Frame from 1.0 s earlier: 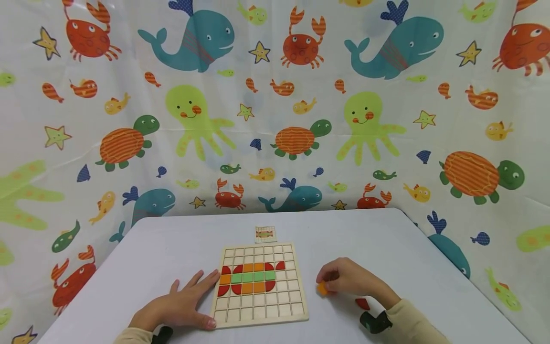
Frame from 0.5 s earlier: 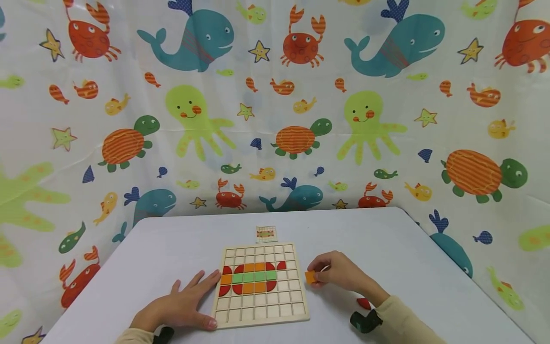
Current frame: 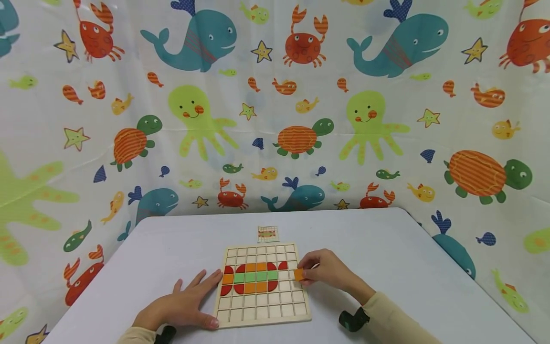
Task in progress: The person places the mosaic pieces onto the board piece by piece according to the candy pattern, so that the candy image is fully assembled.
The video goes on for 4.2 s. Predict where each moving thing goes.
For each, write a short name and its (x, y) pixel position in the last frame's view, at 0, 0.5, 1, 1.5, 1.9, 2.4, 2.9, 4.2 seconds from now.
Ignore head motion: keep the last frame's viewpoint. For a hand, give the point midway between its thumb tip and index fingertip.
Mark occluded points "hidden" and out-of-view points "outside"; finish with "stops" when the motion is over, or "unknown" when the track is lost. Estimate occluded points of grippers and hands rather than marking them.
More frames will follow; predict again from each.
orange square mosaic tile: (299, 274) (289, 272) (285, 271) stops
right hand: (295, 274) (285, 270) (281, 271) (279, 272) (279, 273) (280, 274) (292, 272) (360, 302)

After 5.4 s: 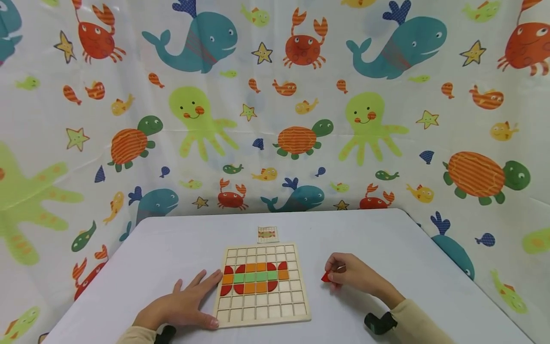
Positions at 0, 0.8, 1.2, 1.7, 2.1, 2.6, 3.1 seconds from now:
red quarter-circle mosaic tile: (327, 278) (297, 277) (285, 274) (284, 272) (283, 273) (287, 279) hidden
right hand: (322, 277) (291, 276) (281, 274) (281, 272) (280, 272) (283, 279) unknown

